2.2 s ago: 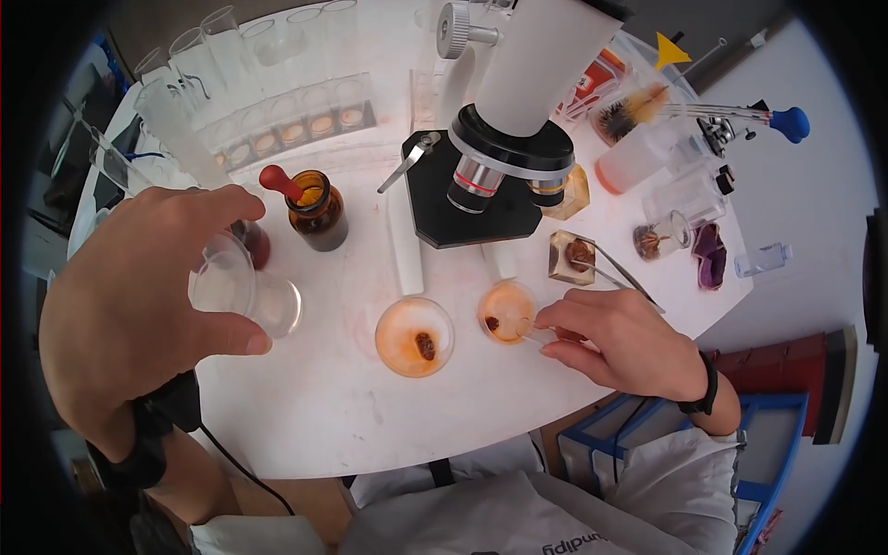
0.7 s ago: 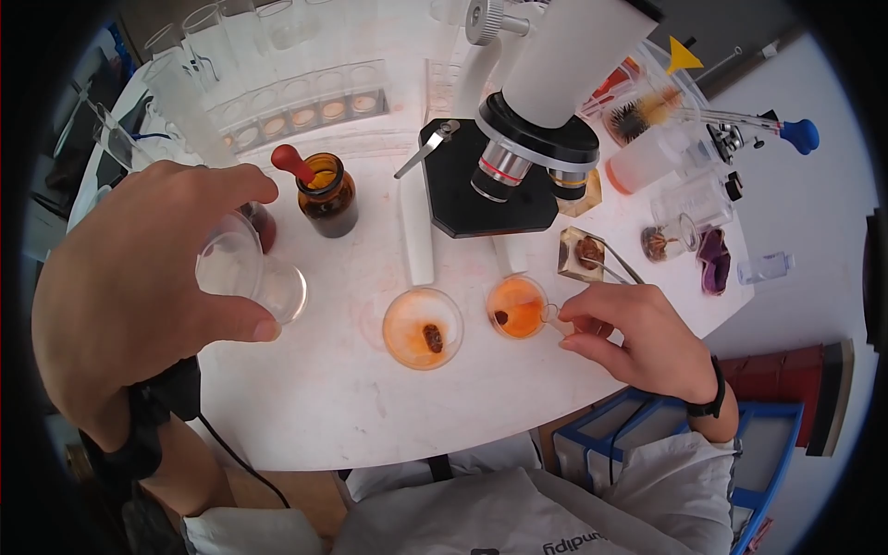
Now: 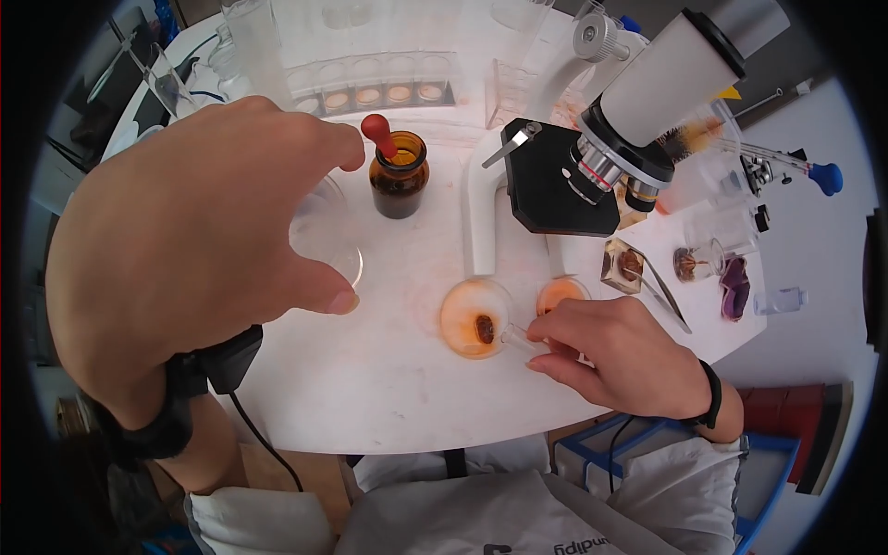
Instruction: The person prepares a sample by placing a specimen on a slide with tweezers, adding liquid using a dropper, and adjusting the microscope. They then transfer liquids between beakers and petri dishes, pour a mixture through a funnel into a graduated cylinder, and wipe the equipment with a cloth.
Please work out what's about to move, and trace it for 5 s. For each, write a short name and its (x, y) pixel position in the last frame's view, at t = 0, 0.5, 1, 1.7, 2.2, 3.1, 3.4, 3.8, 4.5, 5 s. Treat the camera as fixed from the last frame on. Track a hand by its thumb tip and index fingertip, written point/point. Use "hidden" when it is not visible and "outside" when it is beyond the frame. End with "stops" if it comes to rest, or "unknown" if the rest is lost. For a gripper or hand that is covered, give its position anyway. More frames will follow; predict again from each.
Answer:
glass test tube with orange liquid: (538, 347) (533, 348) (531, 347) (590, 367) (772, 177) (599, 74) (585, 88) stops
glass test tube with orange liquid: hidden hidden hidden hidden (641, 99) (641, 99) (641, 99) (641, 99) (618, 90) (696, 50)
left hand: (302, 291)/(317, 162) (306, 290)/(318, 161) (306, 294)/(319, 162) (311, 295)/(317, 184) (334, 304)/(339, 195) (332, 315)/(344, 184) (333, 315)/(342, 187) (337, 318)/(344, 192) (346, 311)/(337, 205) (337, 304)/(342, 191)
right hand: (540, 371)/(542, 345) (537, 369)/(540, 347) (535, 368)/(539, 348) (580, 369)/(586, 339) (830, 184)/(825, 161) (623, 63)/(627, 60) (610, 68)/(614, 75) (635, 61)/(633, 60) (628, 70)/(633, 75) (720, 37)/(714, 39)

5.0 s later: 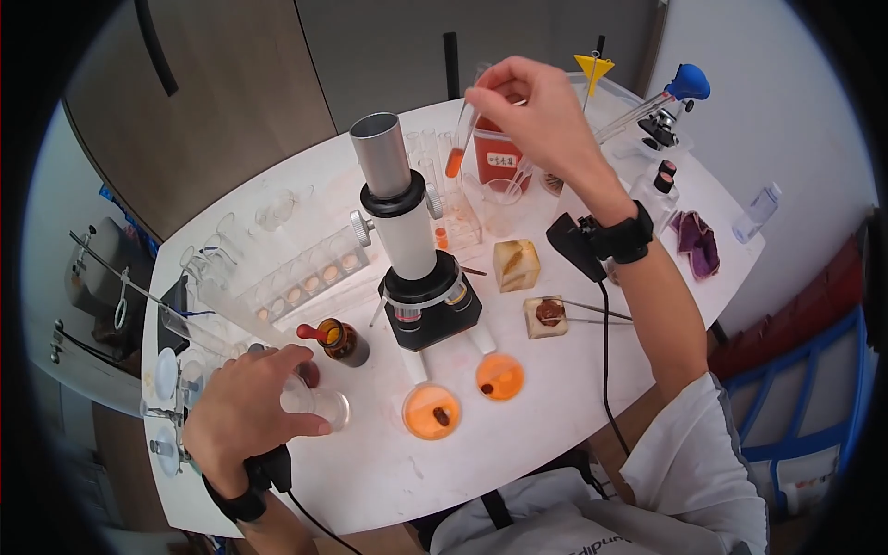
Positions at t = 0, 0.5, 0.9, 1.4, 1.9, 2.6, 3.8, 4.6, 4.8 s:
glass test tube with orange liquid: (466, 125) (615, 287) (543, 371) (527, 382) (526, 384) (535, 384) (478, 416) (481, 416) (497, 426)
right hand: (472, 95)/(481, 92) (623, 267)/(619, 222) (536, 392)/(524, 371) (522, 396)/(512, 380) (522, 396)/(512, 380) (520, 396)/(511, 375) (467, 430)/(464, 414) (472, 430)/(466, 410) (476, 429)/(473, 406)

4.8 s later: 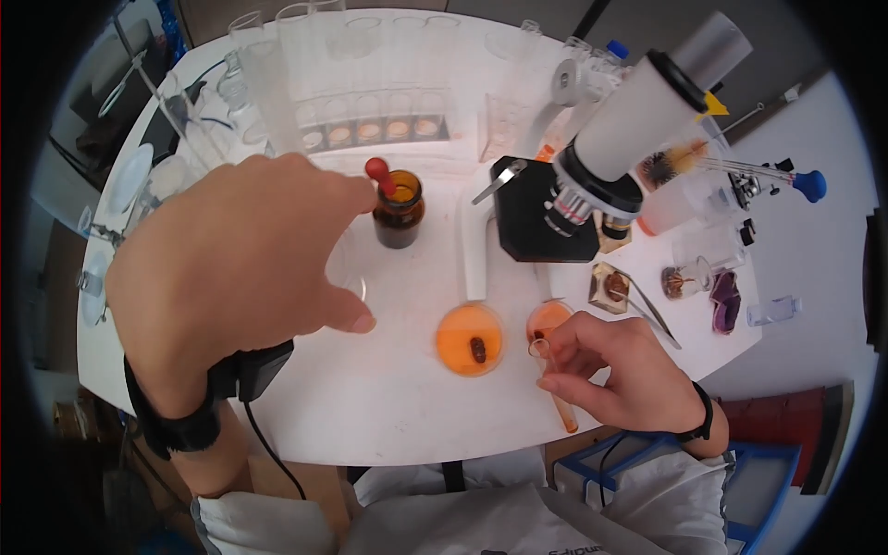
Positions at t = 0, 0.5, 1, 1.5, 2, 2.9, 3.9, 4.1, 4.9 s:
glass test tube with orange liquid: (556, 388) (717, 143) (597, 113) (573, 127) stops
metal tweezers: (648, 309) (648, 309) (648, 309) (648, 309) (648, 309) (628, 330) (599, 351) (608, 349) (552, 358)
left hand: (327, 314)/(332, 225) (351, 328)/(347, 239) (358, 337)/(346, 249) (352, 336)/(350, 243) (351, 334)/(346, 241) (353, 330)/(347, 242) (346, 331)/(345, 237) (349, 331)/(347, 239) (347, 316)/(349, 225)
right hand: (545, 386)/(553, 357) (795, 140)/(791, 128) (646, 97)/(646, 97) (612, 107)/(614, 105) (672, 178)/(682, 177) (644, 351)/(647, 334) (620, 368)/(623, 353) (631, 367)/(636, 353) (587, 384)/(587, 359)

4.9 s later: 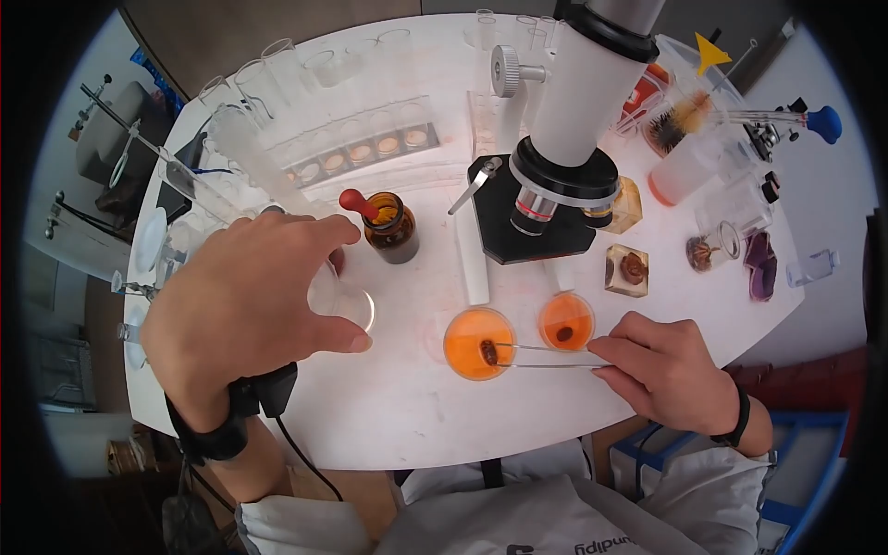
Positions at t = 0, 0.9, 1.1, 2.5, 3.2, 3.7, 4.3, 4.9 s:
metal tweezers: (561, 355) (547, 352) (578, 357) (670, 289) (678, 297) stops
left hand: (344, 338)/(339, 254) (346, 339)/(339, 252) (349, 341)/(338, 247) (346, 357)/(332, 273) (352, 352)/(331, 275) stops
right hand: (603, 378)/(598, 353) (593, 365)/(588, 346) (618, 373)/(616, 345) (677, 314)/(679, 291) (784, 112)/(783, 108) unknown

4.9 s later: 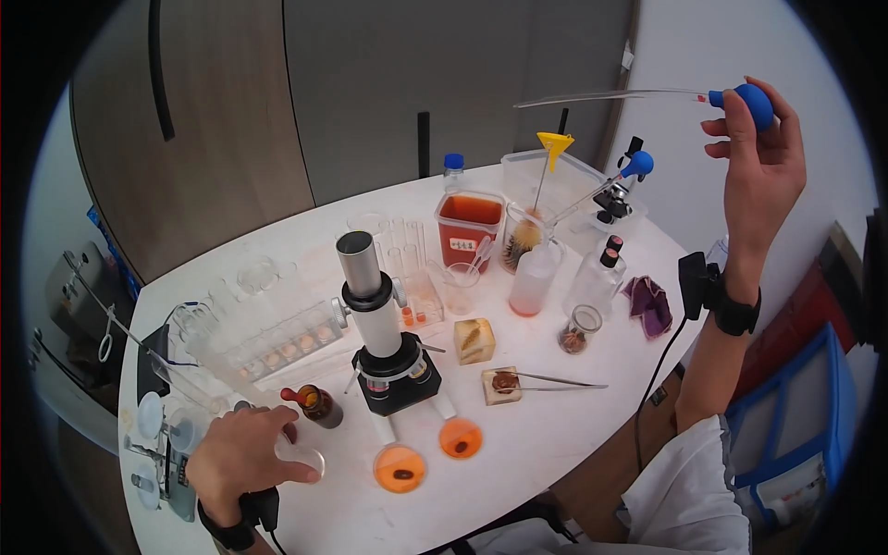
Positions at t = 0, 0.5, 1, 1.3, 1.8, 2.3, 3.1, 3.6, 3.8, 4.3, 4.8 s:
long glass pipette with blue bulb: (638, 94) (565, 172) (562, 183) (569, 178) (584, 165) (627, 239) (618, 394) (619, 398) (619, 398) (620, 400) (627, 388)
left hand: (313, 480)/(287, 438) (313, 479)/(286, 444) (313, 479)/(287, 442) (313, 481)/(289, 439) (308, 450)/(285, 418) (248, 393)/(263, 387) (343, 449)/(344, 432) (327, 445)/(323, 436) (328, 443)/(319, 437) (326, 443)/(313, 434) (320, 441)/(309, 435)
right hand: (724, 95)/(739, 80) (621, 138)/(631, 120) (619, 144)/(625, 127) (630, 136)/(639, 116) (737, 117)/(731, 112) (816, 207)/(794, 181) (755, 343)/(734, 257) (760, 339)/(724, 300) (761, 337)/(724, 297) (773, 337)/(735, 267) (773, 323)/(738, 265)

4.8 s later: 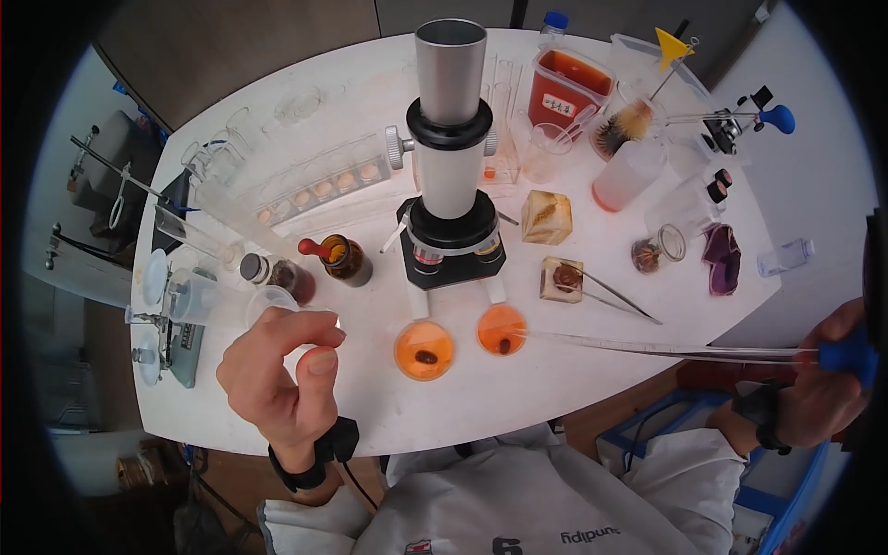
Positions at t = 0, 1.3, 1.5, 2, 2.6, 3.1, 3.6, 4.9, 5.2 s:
long glass pipette with blue bulb: (694, 351) (712, 83) (724, 82) (786, 139) (639, 373) (619, 373) (617, 376) (793, 102) (692, 76)
left hand: (333, 338)/(320, 320) (327, 359)/(306, 304) (329, 358)/(308, 302) (325, 350)/(301, 292) (323, 347)/(302, 295) (327, 347)/(302, 295) (326, 347)/(303, 296) (323, 358)/(305, 301) (324, 357)/(304, 300)
right hand: (852, 406)/(850, 309) (804, 82)/(810, 68) unknown

